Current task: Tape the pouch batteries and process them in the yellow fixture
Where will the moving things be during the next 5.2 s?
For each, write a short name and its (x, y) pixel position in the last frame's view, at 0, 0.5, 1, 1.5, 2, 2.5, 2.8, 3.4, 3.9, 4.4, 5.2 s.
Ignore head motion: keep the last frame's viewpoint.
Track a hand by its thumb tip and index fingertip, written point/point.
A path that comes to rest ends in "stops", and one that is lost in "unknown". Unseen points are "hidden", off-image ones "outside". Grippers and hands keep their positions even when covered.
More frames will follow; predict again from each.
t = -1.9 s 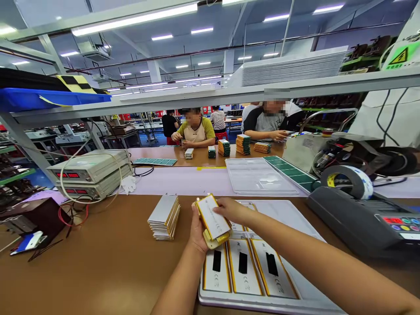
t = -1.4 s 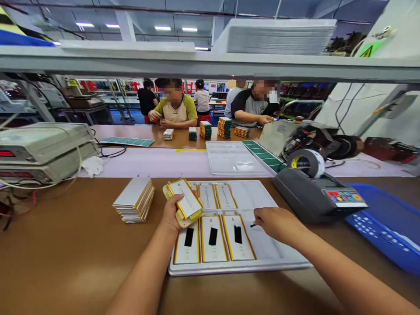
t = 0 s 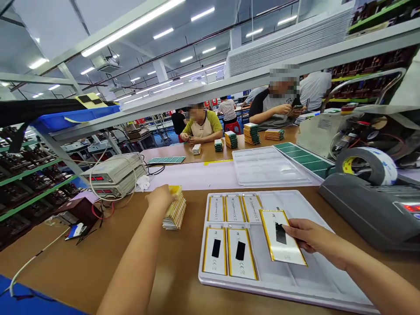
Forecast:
yellow plastic fixture: (172, 192) (211, 220) (207, 220) (207, 221) (205, 225) (205, 220) (205, 221) (166, 189) (169, 189) (210, 212) (203, 216)
thin black pick tool: hidden hidden (260, 201) (259, 213) (257, 228) (254, 245) hidden hidden hidden hidden (243, 205)
silver pouch battery with yellow edges: (180, 202) (165, 203) (165, 203) (165, 203) (165, 203) (165, 203) (165, 203) hidden hidden hidden hidden
pouch battery with black tape: (281, 235) (222, 205) (206, 206) (206, 207) hidden hidden hidden hidden hidden hidden hidden
silver pouch battery with yellow edges: (253, 208) (253, 208) (253, 208) (251, 207) (205, 212) (207, 210) (207, 211) hidden hidden (162, 201) (162, 201)
pouch battery with black tape: (241, 252) (241, 252) (241, 252) (241, 252) (241, 252) (241, 252) (238, 248) (250, 217) (254, 213) (225, 201) (203, 205)
left hand: (176, 197)/(169, 192) (207, 200)/(221, 200) (192, 199)/(207, 196) (193, 198)/(209, 197) (189, 202)/(208, 198) (206, 208)/(211, 200) (207, 210)/(212, 201) (175, 196)/(166, 181) (174, 194)/(165, 183) (203, 198)/(217, 194) (187, 199)/(203, 195)
right hand: (281, 227)/(289, 237) (223, 199)/(222, 203) (262, 197)/(265, 197) (252, 199)/(257, 205) (207, 207)/(210, 208) (260, 240)/(265, 249) (242, 237)/(248, 248) (249, 208)/(253, 213) (256, 205)/(256, 210) (227, 196)/(225, 201) (242, 201)/(247, 204)

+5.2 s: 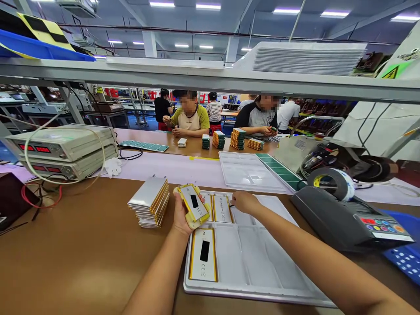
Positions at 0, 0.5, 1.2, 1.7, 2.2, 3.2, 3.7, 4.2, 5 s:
yellow plastic fixture: (193, 214) (194, 215) (194, 214) (150, 173) (157, 180) (190, 217) (185, 221) (186, 219) (189, 222)
thin black pick tool: (232, 206) (228, 217) (221, 238) hidden hidden (219, 200) (215, 205) (216, 204) (220, 201)
silver pouch battery with yellow edges: (222, 208) (211, 185) (199, 205) hidden hidden (144, 188) stops
pouch battery with black tape: (204, 253) (204, 253) (204, 253) (204, 253) (203, 251) (190, 206) (185, 210) (187, 209) hidden
silver pouch battery with yellow edges: (207, 204) (207, 204) (207, 204) (207, 204) (207, 204) (207, 204) (207, 204) (203, 206) (189, 211)
left hand: (176, 192)/(195, 190) (177, 193)/(197, 190) (199, 204)/(204, 196) (168, 176)/(157, 159) (166, 189)/(157, 179) (172, 195)/(193, 193) (174, 193)/(189, 200) (175, 193)/(188, 200) (167, 199)/(193, 195)
right hand: (231, 201)/(235, 205) (213, 183)/(213, 188) (228, 231)/(228, 236) (213, 245)/(215, 254) (208, 246)/(207, 252) (215, 196)/(220, 199) (216, 201)/(218, 200) (207, 199)/(210, 203) (223, 202)/(227, 210)

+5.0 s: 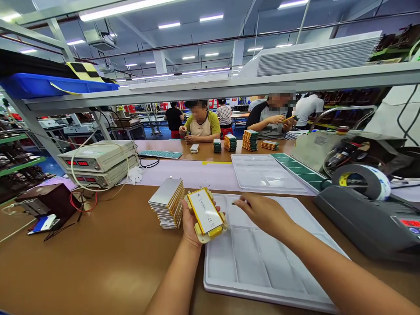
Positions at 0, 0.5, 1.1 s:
yellow plastic fixture: (206, 222) (204, 205) hidden
thin black pick tool: (235, 202) (263, 251) (265, 248)
silver pouch battery with yellow edges: (205, 211) (213, 196) hidden
left hand: (185, 200)/(208, 196) (213, 194)/(212, 186) unknown
right hand: (237, 203)/(243, 211) (270, 247)/(270, 252) (271, 248)/(270, 251)

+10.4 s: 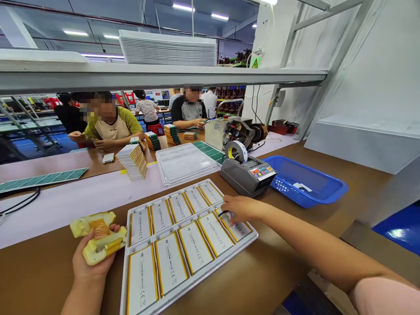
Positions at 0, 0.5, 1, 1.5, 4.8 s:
thin black pick tool: (222, 213) (252, 195) (281, 178) (228, 222) (217, 217)
tape strip with white printed backing: hidden hidden (269, 185) (228, 222) (216, 234)
left hand: (100, 234)/(106, 221) (101, 232)/(106, 218) (103, 234)/(106, 219) (101, 232)/(106, 224) (90, 232)/(104, 225)
right hand: (233, 224)/(226, 216) (262, 185)/(258, 176) (275, 175)/(272, 173) (221, 226)/(223, 225) (206, 223)/(212, 222)

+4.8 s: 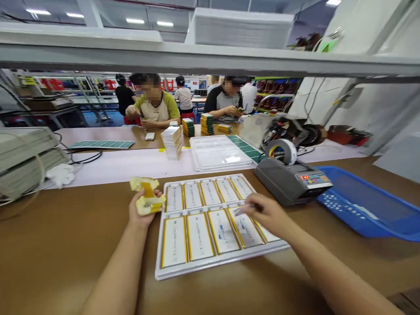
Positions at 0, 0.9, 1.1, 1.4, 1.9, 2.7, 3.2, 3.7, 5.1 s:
yellow plastic fixture: (148, 196) (148, 196) (146, 195) (147, 193) (148, 194) (147, 198) (154, 200) (157, 199) (156, 197)
thin black pick tool: (253, 207) (233, 237) (309, 188) (336, 182) (273, 201) (176, 230) (176, 224) (175, 234) (201, 214)
tape strip with white printed backing: hidden hidden hidden hidden (317, 192) (176, 250) stops
left hand: (138, 189)/(147, 187) (145, 192)/(151, 188) (146, 192)/(150, 185) (147, 192)/(151, 182) (145, 192)/(150, 185) (145, 194)/(151, 193) (151, 194)/(158, 193) stops
right hand: (241, 209)/(245, 210) (231, 251)/(228, 225) (298, 184)/(292, 177) (326, 173)/(319, 174) (320, 192)/(323, 202) (172, 241)/(179, 221) (173, 229)/(178, 227) (177, 228)/(178, 232) (199, 226)/(204, 220)

